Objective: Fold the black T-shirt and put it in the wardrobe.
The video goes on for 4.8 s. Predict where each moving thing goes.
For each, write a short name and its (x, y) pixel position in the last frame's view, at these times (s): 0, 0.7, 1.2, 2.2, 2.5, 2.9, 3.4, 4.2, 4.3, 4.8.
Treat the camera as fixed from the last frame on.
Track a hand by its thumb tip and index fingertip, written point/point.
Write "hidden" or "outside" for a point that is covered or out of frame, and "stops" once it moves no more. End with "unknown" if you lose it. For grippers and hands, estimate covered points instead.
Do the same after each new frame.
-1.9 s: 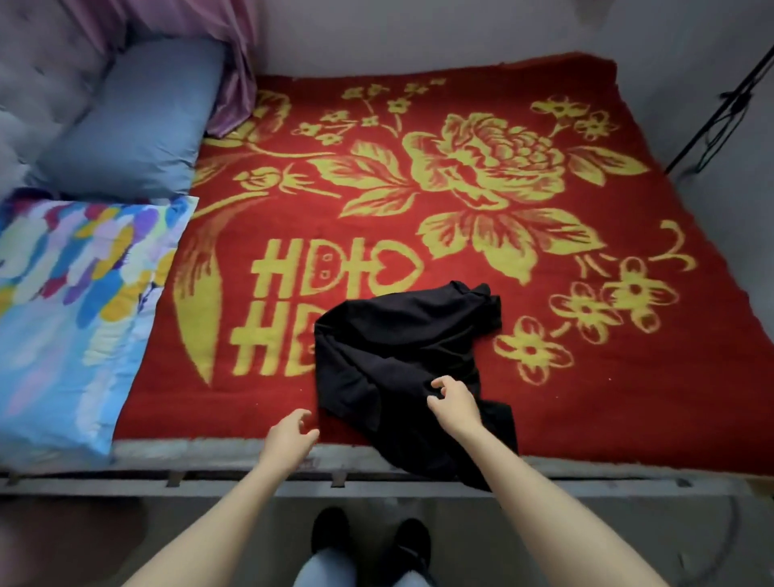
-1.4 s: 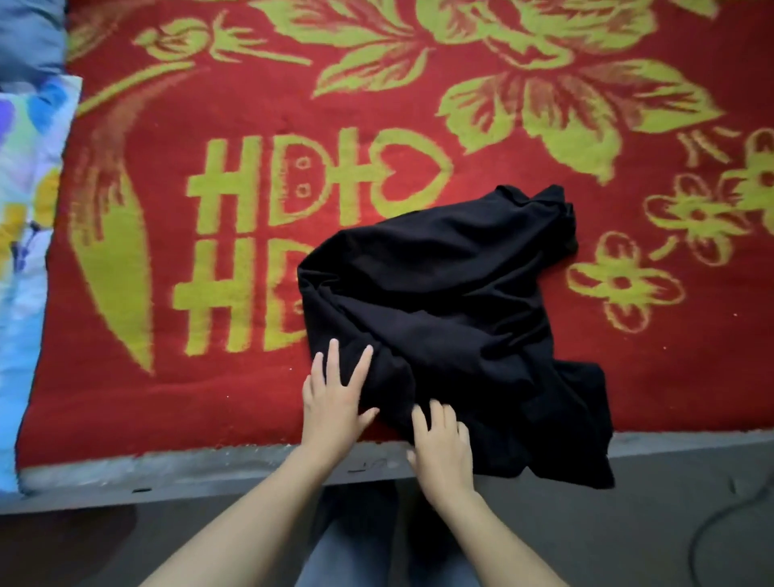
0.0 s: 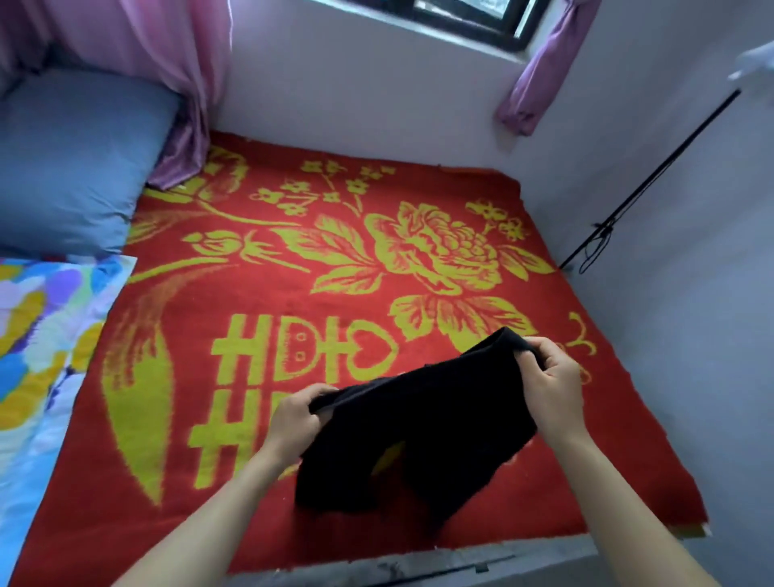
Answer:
black T-shirt: (423, 430) (410, 354) (373, 436) (277, 439) (267, 435) (289, 401) (329, 389) (384, 349) (378, 365) (368, 430)
left hand: (333, 407)/(338, 393) (353, 246)/(364, 268) (318, 352)/(320, 309) (215, 306)/(327, 273) (103, 318)/(208, 289) (157, 266)/(227, 234) (260, 326)/(268, 302) (265, 235)/(267, 226) (268, 254)/(279, 247) (290, 387)/(301, 369)
right hand: (512, 343)/(504, 348) (472, 229)/(467, 242) (370, 364)/(345, 370) (325, 399)/(274, 393) (375, 362)/(370, 352) (419, 369)/(420, 343) (482, 268)/(468, 289) (570, 259)/(561, 252) (558, 334)/(534, 320) (512, 401)/(511, 394)

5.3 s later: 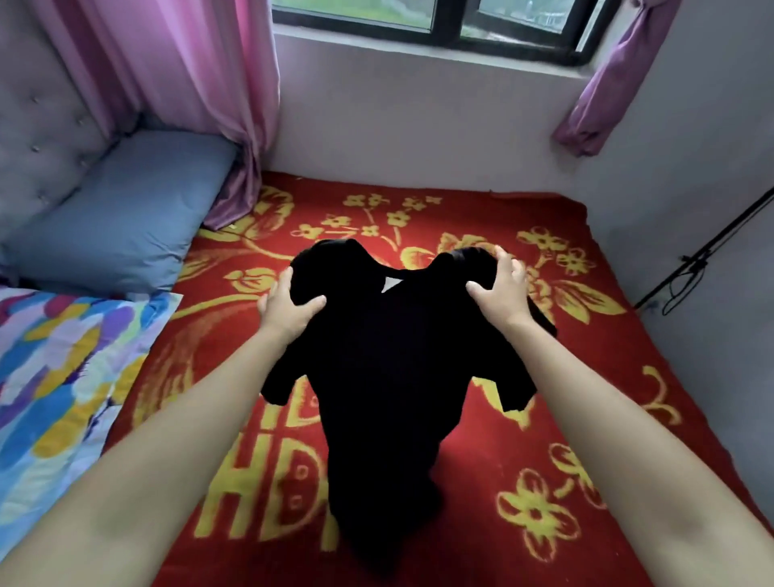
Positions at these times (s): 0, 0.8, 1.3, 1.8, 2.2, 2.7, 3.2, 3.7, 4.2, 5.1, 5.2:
black T-shirt: (387, 375) (380, 397) (382, 415) (378, 416) (378, 417) (379, 418) (377, 410) (382, 434) (386, 442) stops
left hand: (319, 298)/(287, 271) (349, 520)/(329, 515) (321, 533)/(325, 526) (278, 565)/(275, 571) (253, 577)/(256, 579) (254, 561)/(255, 563) (284, 564)/(275, 560) outside/(241, 580) outside (273, 579)/(270, 578) outside/(274, 585)
right hand: (466, 284)/(492, 250) (442, 479)/(446, 474) (466, 509)/(461, 514) (461, 566)/(470, 557) (448, 559)/(457, 542) (491, 527)/(490, 528) (476, 502)/(465, 501) outside outside (482, 585)/(495, 581) outside/(484, 583)

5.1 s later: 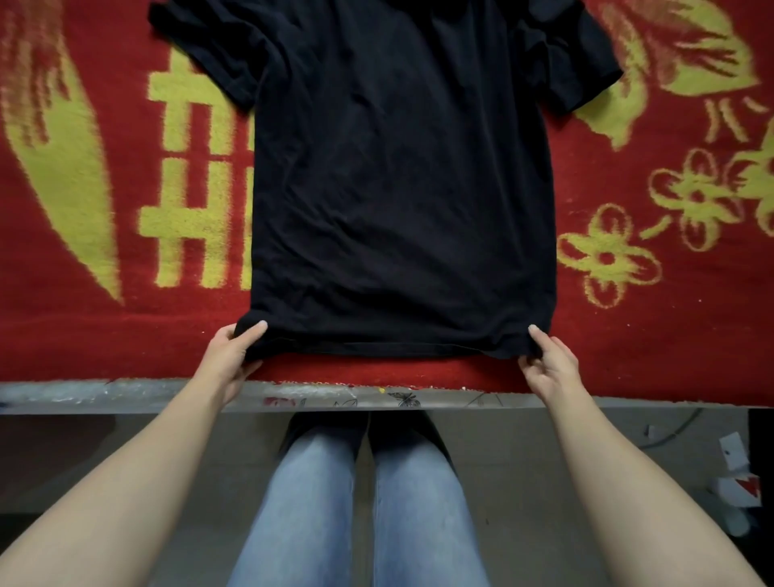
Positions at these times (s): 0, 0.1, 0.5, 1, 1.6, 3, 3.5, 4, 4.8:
black T-shirt: (399, 169) (401, 173) (401, 172) (404, 183) (401, 192) (404, 148) (396, 135) (388, 122) (383, 141)
left hand: (267, 325)/(264, 325) (275, 339)/(270, 331) (254, 358)/(255, 329) (255, 364)/(240, 369) (244, 379)/(233, 366) (238, 78)/(206, 61) unknown
right hand: (523, 330)/(539, 325) (513, 336)/(527, 327) (552, 336)/(555, 319) (556, 352)/(572, 351) (546, 380)/(553, 376) (532, 71)/(551, 54) unknown

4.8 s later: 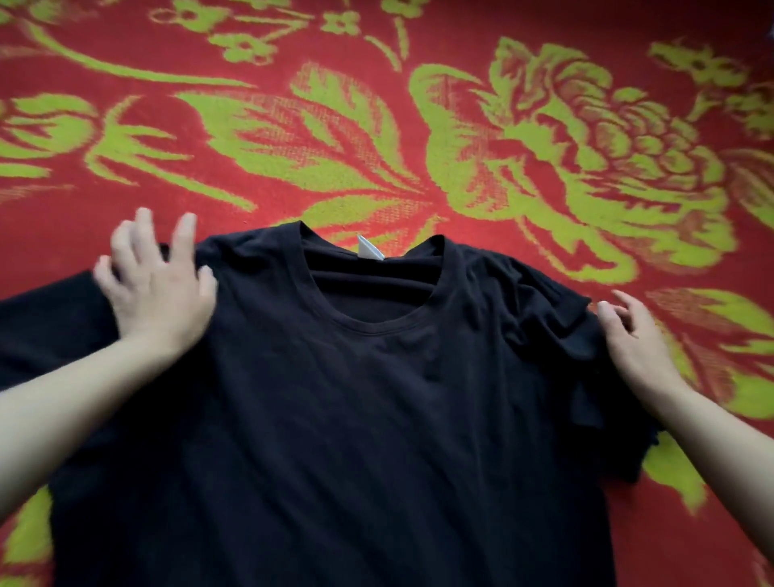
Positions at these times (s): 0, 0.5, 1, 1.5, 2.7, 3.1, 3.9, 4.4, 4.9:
black T-shirt: (345, 430) (352, 444) (349, 442) (346, 442) (351, 447) (351, 447) (340, 481) (338, 497) (360, 482)
left hand: (205, 273)/(189, 225) (345, 401)/(321, 341) (345, 399)/(324, 335) (345, 400)/(323, 335) (351, 401)/(326, 338) (352, 397)/(323, 336) (26, 419)/(40, 415) (103, 411)/(89, 403) (241, 479)/(247, 437)
right hand: (596, 303)/(607, 289) (726, 374)/(745, 374) (701, 427)/(733, 383) (685, 432)/(682, 433) (468, 377)/(496, 318) (457, 351)/(486, 307) (429, 430)/(436, 388) (422, 444)/(436, 391) (426, 434)/(430, 394)

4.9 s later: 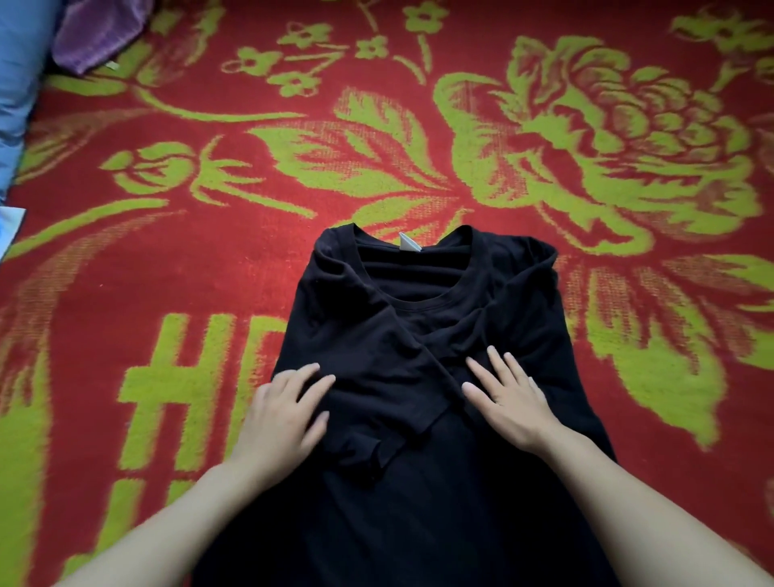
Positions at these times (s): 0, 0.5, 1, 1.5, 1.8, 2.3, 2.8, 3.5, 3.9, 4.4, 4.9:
black T-shirt: (411, 424) (425, 379) (421, 363) (428, 372) (426, 466) (427, 502) (427, 502) (419, 552) outside outside outside
left hand: (325, 411)/(325, 386) (321, 277)/(298, 261) (330, 252)/(326, 255) (254, 256)/(257, 246) (218, 439)/(242, 449) (330, 479)/(329, 444) (264, 397)/(252, 356) (256, 438)/(259, 421) outside (256, 532)/(274, 463) outside
right hand: (462, 385)/(465, 355) (548, 260)/(543, 250) (528, 259)/(543, 251) (614, 290)/(626, 279) (658, 435)/(665, 425) (541, 490)/(527, 421) (610, 406)/(628, 373) (640, 468)/(651, 447) outside (591, 542)/(567, 478) outside

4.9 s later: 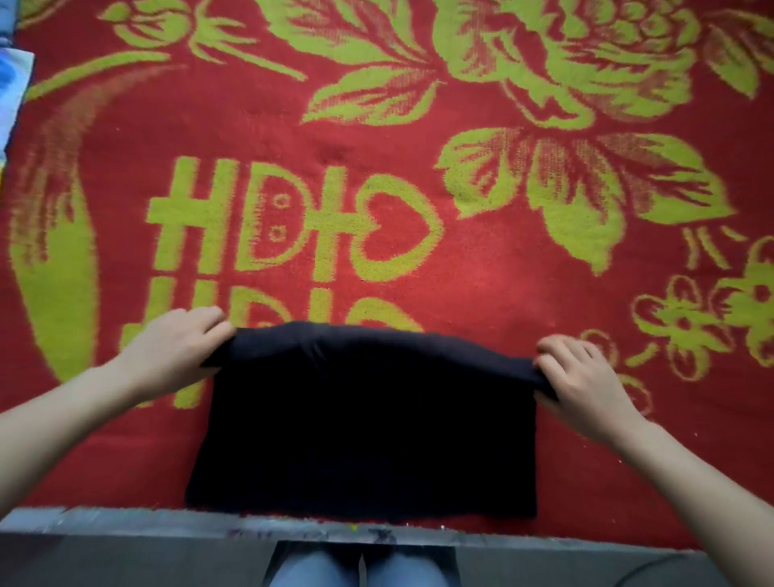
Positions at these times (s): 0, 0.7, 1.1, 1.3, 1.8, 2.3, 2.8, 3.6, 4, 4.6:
black T-shirt: (369, 418) (375, 456) (371, 459) (368, 471) (286, 452) (294, 446) (292, 452) (293, 438) (319, 439) (104, 440)
left hand: (206, 376)/(220, 337) (251, 484)/(241, 448) (261, 470)/(264, 414) (256, 477)/(254, 413) (185, 485)/(174, 438) (241, 548)/(267, 480) (183, 487)/(197, 477) (241, 517)/(257, 455) (243, 497)/(275, 448) outside
right hand: (542, 387)/(548, 371) (507, 477)/(551, 446) (517, 481)/(519, 486) (501, 481)/(499, 477) (229, 478)/(246, 437) (360, 512)/(360, 449) (394, 532)/(383, 533) (351, 554)/(308, 498) (370, 495)/(332, 472) (222, 502)/(74, 515)

